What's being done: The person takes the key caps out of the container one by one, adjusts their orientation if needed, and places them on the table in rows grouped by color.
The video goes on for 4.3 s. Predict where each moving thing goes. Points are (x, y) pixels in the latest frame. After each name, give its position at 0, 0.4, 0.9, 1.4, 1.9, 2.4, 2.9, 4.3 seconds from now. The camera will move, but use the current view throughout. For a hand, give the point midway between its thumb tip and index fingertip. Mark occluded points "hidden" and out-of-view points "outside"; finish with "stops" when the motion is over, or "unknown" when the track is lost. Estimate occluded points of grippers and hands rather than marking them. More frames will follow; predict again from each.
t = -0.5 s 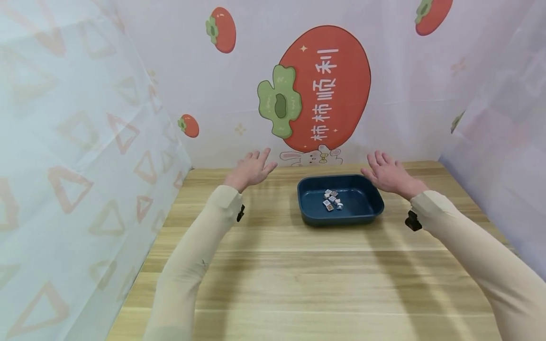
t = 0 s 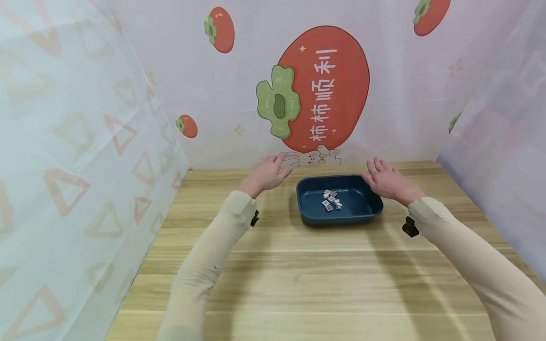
left hand: (290, 161) (306, 167) (322, 177) (329, 189) (334, 198) (340, 203) (344, 205) (343, 212)

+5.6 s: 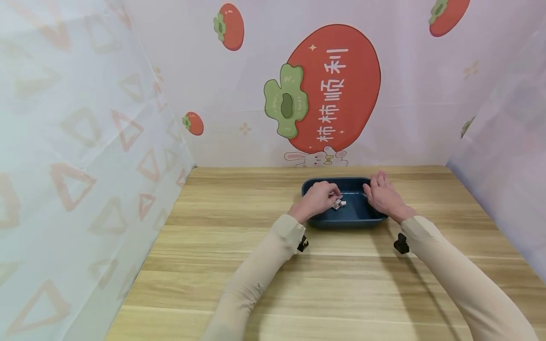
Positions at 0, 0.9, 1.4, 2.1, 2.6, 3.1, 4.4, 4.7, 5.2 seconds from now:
small white key cap: (332, 196) (318, 196) (311, 199) (298, 212) (293, 226) (290, 235) (287, 241) stops
left hand: (340, 197) (323, 196) (315, 200) (300, 214) (296, 228) (293, 238) (296, 227) (304, 217) (317, 210)

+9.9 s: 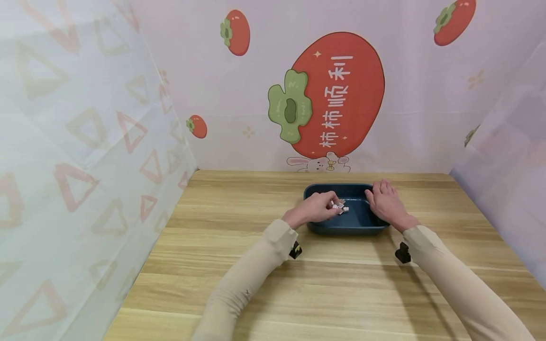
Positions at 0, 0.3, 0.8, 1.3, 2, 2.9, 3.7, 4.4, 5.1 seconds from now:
small white key cap: (335, 207) (332, 207) (325, 210) (321, 214) (312, 223) (302, 243) stops
left hand: (340, 210) (337, 211) (330, 214) (325, 217) (314, 226) (303, 248) (301, 248) (308, 235) (327, 215)

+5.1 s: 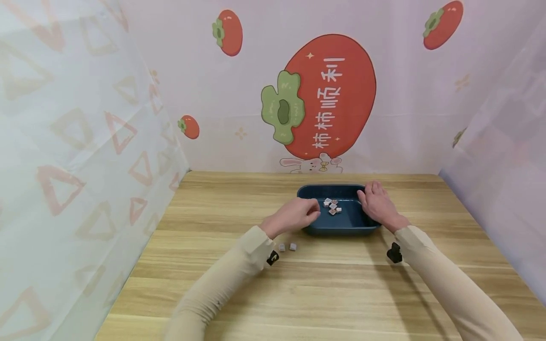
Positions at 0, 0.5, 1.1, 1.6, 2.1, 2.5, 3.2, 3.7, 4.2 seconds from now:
left hand: (320, 215) (331, 207) (335, 206) (336, 207) (337, 206) (337, 208) (335, 209) (331, 209) (328, 206)

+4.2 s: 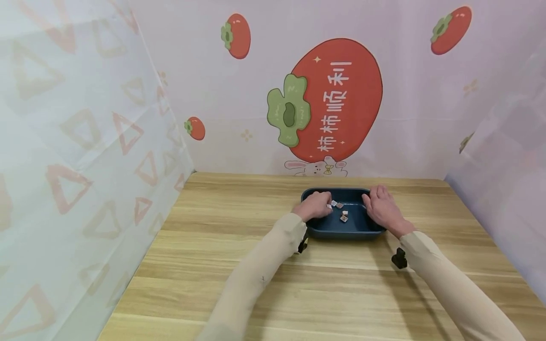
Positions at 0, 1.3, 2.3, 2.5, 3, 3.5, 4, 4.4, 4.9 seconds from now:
small white key cap: (329, 207) (320, 210) (315, 228) (315, 232) (314, 241) (311, 250) stops
left hand: (332, 209) (322, 212) (317, 232) (317, 235) (315, 245) (313, 253) (312, 254) (310, 254) (316, 246)

